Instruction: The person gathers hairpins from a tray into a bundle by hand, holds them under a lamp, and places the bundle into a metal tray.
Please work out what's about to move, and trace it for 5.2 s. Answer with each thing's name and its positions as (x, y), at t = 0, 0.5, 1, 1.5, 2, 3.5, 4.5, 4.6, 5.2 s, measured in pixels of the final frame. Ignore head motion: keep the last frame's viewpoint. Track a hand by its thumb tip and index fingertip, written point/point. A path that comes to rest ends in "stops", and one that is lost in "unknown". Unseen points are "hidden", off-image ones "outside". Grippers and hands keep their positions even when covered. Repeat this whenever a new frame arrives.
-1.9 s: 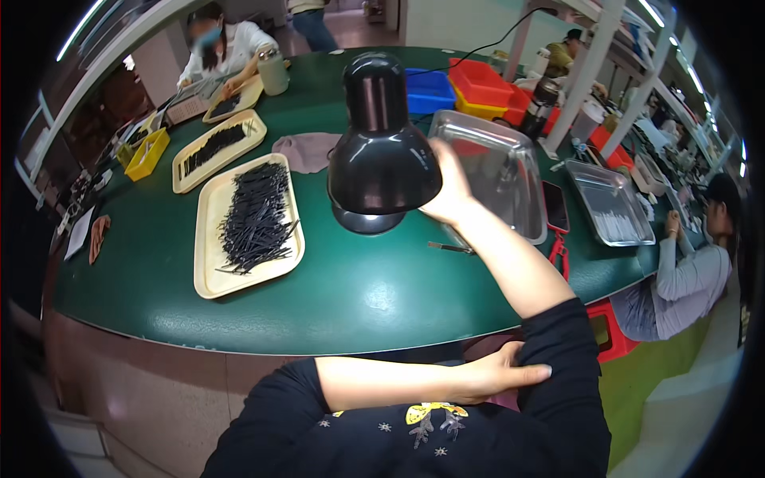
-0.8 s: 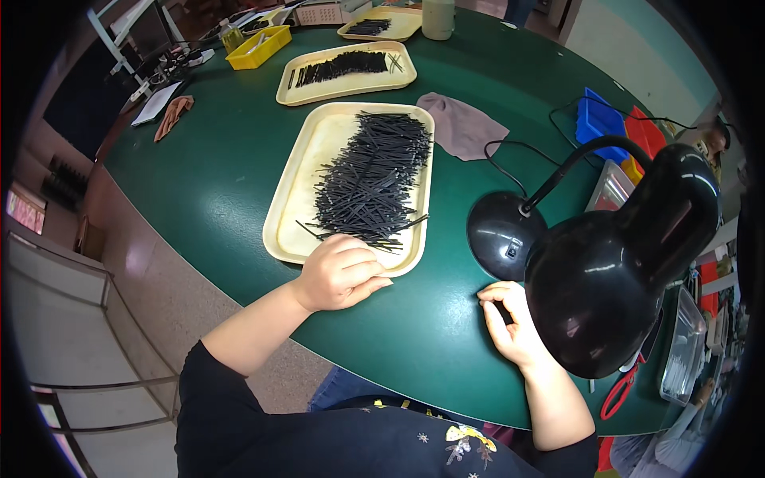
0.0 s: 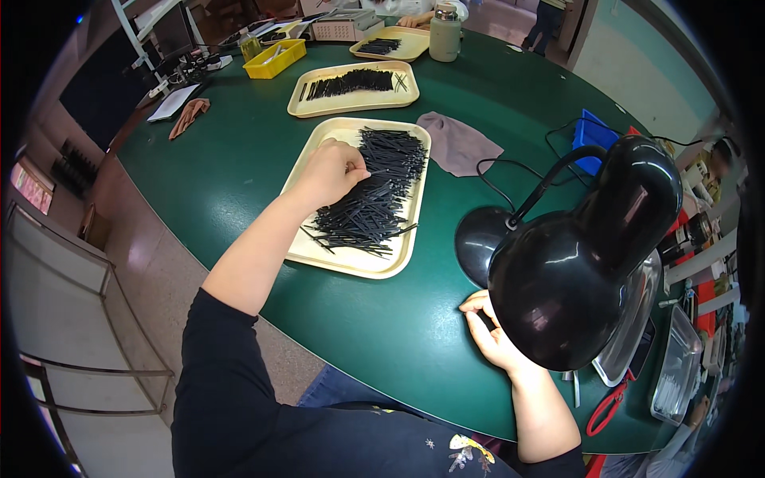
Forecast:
bundle of black hairpins: hidden (360, 217) (363, 208) (363, 204) (355, 204) (477, 329) (444, 337) (443, 337) (427, 357)
left hand: (365, 178)/(359, 176) (354, 235)/(375, 182) (361, 220)/(370, 187) (353, 212)/(361, 191) (345, 198)/(354, 190) (473, 340)/(490, 323) (473, 325)/(491, 295) (473, 330)/(492, 296) (470, 329)/(477, 329)
right hand: (468, 314)/(467, 309) (469, 313)/(468, 311) (471, 316)/(467, 311) (471, 312)/(468, 308) (469, 310)/(467, 306) (468, 342)/(484, 305) (504, 307)/(521, 275) (504, 307)/(519, 275) (498, 343)/(505, 302)

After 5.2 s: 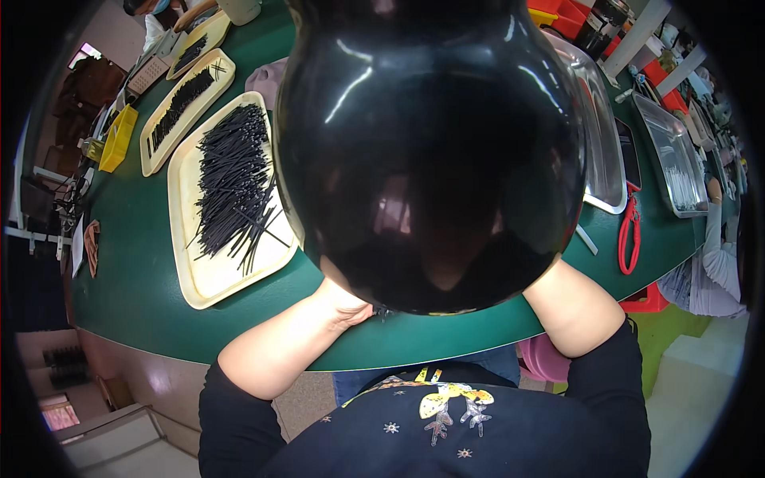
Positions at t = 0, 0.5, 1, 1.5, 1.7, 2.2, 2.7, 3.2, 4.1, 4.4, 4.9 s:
bundle of black hairpins: (382, 312) hidden hidden hidden (393, 327) (388, 325) (388, 330) (393, 324) (379, 326) stops
left hand: (406, 253)/(418, 245) (401, 268)/(407, 270) (395, 272)/(408, 268) (390, 265)/(406, 262) (399, 260)/(415, 255) (398, 265)/(410, 270) (391, 270)/(402, 277) (385, 264)/(404, 255) (394, 266)/(406, 268) (393, 268)/(409, 277) (392, 270)/(405, 269)
right hand: (449, 247)/(424, 200) (425, 251)/(408, 236) (421, 253)/(405, 250) (443, 218)/(423, 236) (426, 246)/(411, 248) (418, 242)/(408, 234) (429, 251)/(418, 238) (450, 174)/(434, 135) (433, 238)/(418, 208) (456, 230)/(452, 241) (453, 231)/(430, 208)

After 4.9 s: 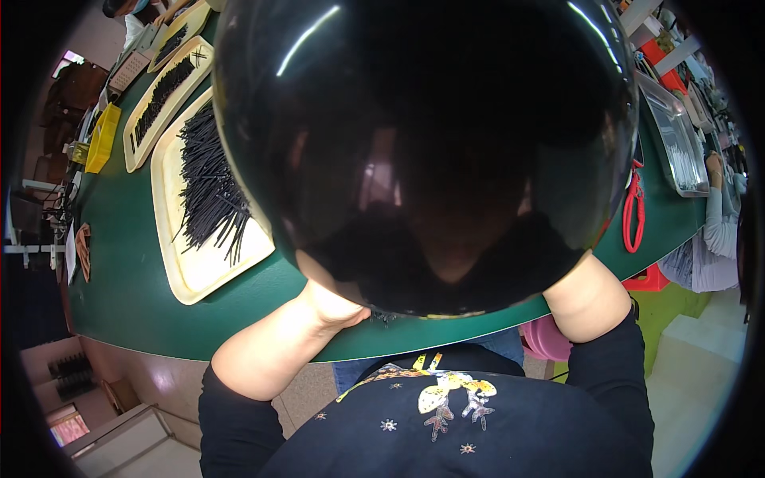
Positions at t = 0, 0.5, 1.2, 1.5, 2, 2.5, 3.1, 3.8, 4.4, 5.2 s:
left hand: (393, 251)/(408, 249) (405, 252)/(412, 247) (380, 246)/(396, 242) (379, 246)/(393, 246) (390, 253)/(408, 257) (416, 255)/(421, 241) (401, 246)/(409, 251) (395, 251)/(404, 246) (402, 252)/(409, 228) (410, 297)/(422, 251)
right hand: (462, 207)/(435, 181) (433, 220)/(425, 217) (448, 203)/(435, 195) (440, 194)/(430, 215) (436, 155)/(420, 135) (447, 226)/(435, 221) (456, 223)/(429, 193) (455, 194)/(436, 201) (424, 255)/(409, 138) (414, 224)/(406, 125)

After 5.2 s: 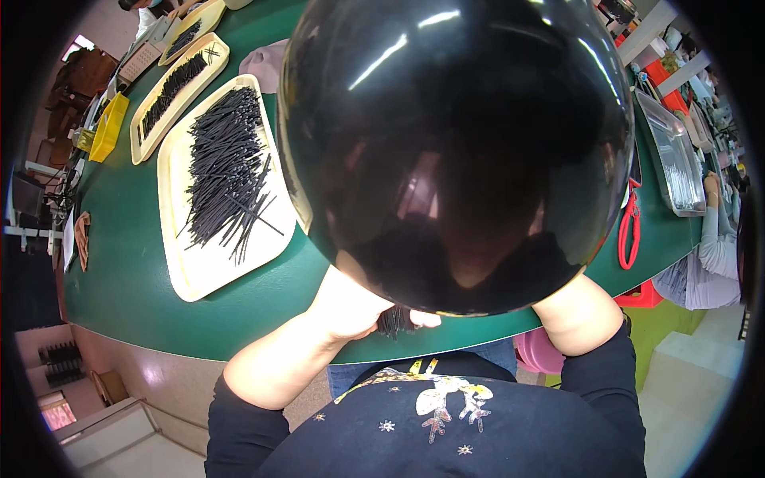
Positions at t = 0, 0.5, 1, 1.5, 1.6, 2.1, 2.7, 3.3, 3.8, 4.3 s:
bundle of black hairpins: (396, 319) (387, 314) (391, 316) (387, 317) (386, 319) (385, 321) (381, 323) stops
left hand: (409, 302)/(422, 260) (392, 270)/(417, 237) (405, 256)/(415, 239) (404, 261)/(415, 244) (402, 262)/(413, 246) (405, 261)/(416, 244) (404, 269)/(420, 250) (392, 262)/(396, 254) (401, 263)/(407, 254) (394, 262)/(402, 255)
right hand: (415, 234)/(412, 141) (430, 233)/(418, 147) (438, 237)/(428, 157) (435, 243)/(423, 168) (432, 244)/(420, 170) (431, 236)/(420, 194) (448, 222)/(427, 188) (433, 214)/(424, 207) (423, 224)/(416, 210) (435, 196)/(418, 169)

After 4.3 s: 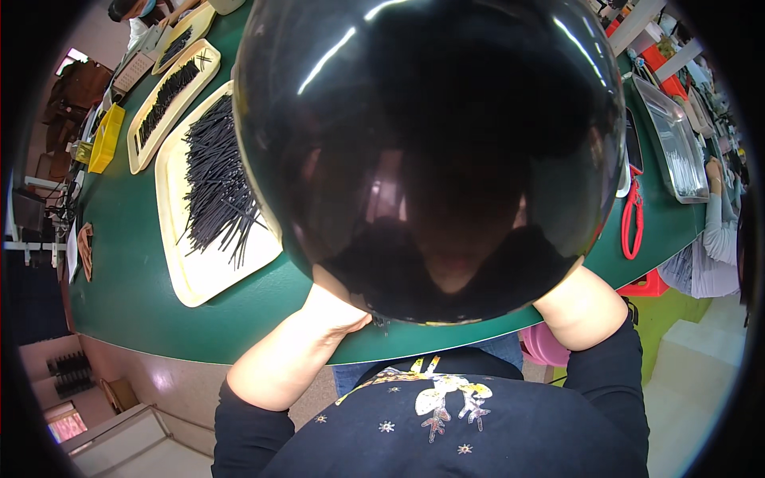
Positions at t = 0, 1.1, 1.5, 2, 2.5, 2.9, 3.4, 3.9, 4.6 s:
bundle of black hairpins: (381, 323) (381, 323) (377, 321) (379, 324) (375, 321) (373, 321) (379, 316) (384, 320) (376, 294)
left hand: (395, 259)/(404, 252) (396, 244)/(409, 244) (395, 243)/(408, 243) (393, 240)/(406, 240) (388, 241)/(401, 243) (383, 240)/(396, 242) (369, 241)/(382, 244) (369, 249)/(384, 253) (420, 251)/(422, 250)
right hand: (435, 191)/(417, 164) (448, 225)/(430, 177) (450, 218)/(431, 176) (448, 237)/(421, 194) (438, 230)/(417, 193) (425, 224)/(407, 191) (486, 127)/(489, 124) (461, 219)/(439, 205) (505, 90)/(514, 90)

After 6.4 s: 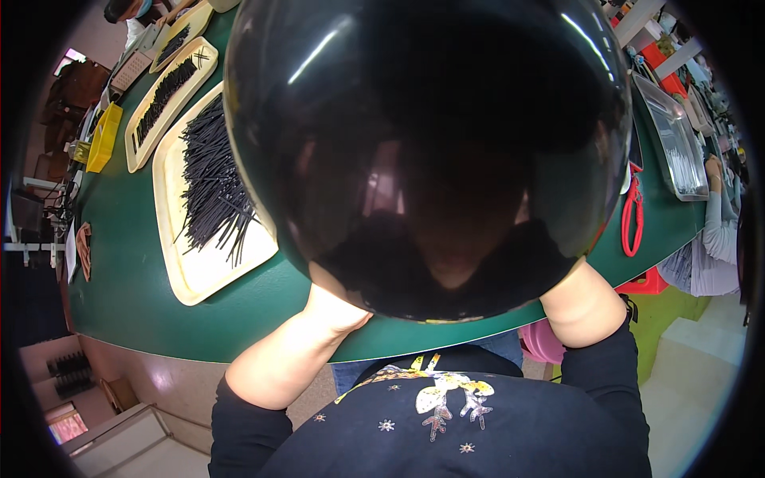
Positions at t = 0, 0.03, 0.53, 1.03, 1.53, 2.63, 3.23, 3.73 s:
right hand: (438, 211)/(426, 174) (440, 209)/(427, 174) (441, 211)/(434, 153) (442, 209)/(437, 171) (438, 204)/(432, 166) (467, 213)/(434, 208) (446, 214)/(420, 210) (426, 194)/(411, 152)

